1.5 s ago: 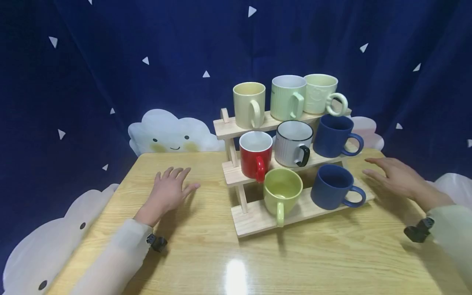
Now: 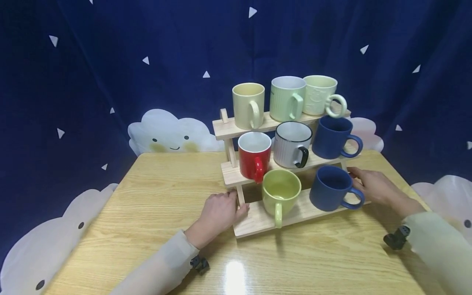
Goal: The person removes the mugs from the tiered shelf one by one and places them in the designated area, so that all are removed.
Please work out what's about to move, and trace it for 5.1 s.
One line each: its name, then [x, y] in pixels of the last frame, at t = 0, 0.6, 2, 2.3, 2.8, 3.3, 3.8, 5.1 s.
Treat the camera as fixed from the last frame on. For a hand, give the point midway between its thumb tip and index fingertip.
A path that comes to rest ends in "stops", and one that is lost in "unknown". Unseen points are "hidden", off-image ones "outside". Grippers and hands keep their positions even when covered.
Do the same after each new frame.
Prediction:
wooden three-tier shelf: [288, 171] [289, 171] [293, 160] stops
left hand: [242, 203] [243, 201] [240, 179] [241, 181] [243, 182] [239, 180] [239, 177] [241, 140]
right hand: [348, 174] [347, 177] [347, 177] [346, 178] [344, 174] [354, 166] [359, 154] [353, 155]

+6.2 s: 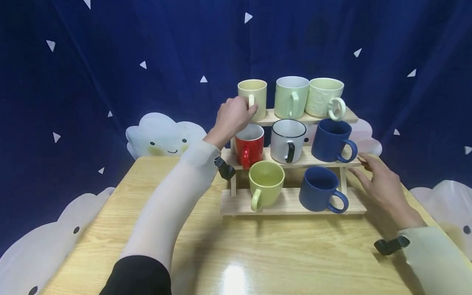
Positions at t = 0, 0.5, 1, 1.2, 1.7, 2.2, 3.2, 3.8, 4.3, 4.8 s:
pale yellow mug: [252, 99] [249, 100] [246, 100] [242, 94] [207, 95] [189, 117] [174, 146] [151, 156] [142, 158] [143, 158]
left hand: [254, 112] [248, 107] [242, 106] [237, 101] [204, 104] [186, 126] [170, 155] [148, 165] [138, 165] [136, 167]
right hand: [355, 163] [351, 196] [348, 203] stops

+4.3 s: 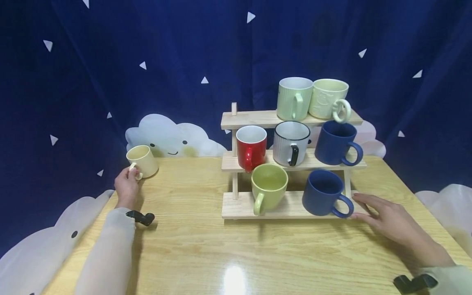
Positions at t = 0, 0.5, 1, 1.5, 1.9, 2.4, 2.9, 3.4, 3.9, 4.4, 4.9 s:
left hand: [137, 168] [136, 169] [132, 167] [146, 153] [163, 141] [194, 129] [237, 120] [275, 116] [292, 108] [301, 106] [291, 104]

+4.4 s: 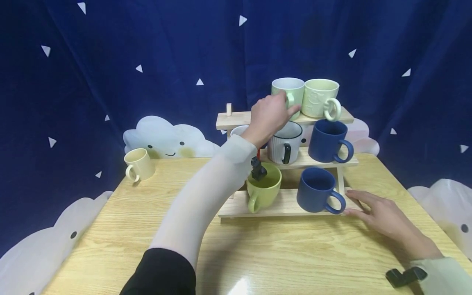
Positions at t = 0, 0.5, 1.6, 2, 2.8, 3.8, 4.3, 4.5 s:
mint green mug with white interior: [288, 98] [284, 98] [273, 99] [261, 96] [220, 96] [181, 119] [172, 139] [169, 143]
left hand: [293, 106] [283, 104] [263, 102] [249, 98] [208, 103] [171, 127] [164, 147] [163, 153]

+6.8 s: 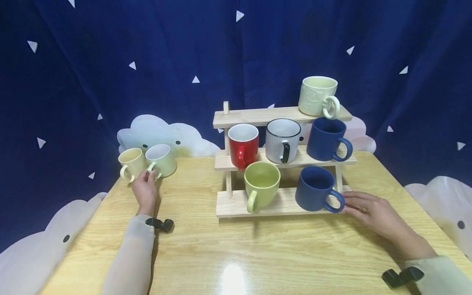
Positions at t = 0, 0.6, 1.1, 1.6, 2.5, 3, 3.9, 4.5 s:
left hand: [156, 170] [156, 171] [157, 173] [151, 170] [173, 143] [209, 126] [283, 112] [321, 106]

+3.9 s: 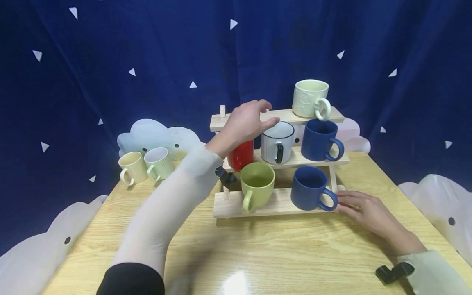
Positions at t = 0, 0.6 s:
left hand: [276, 114] [312, 108]

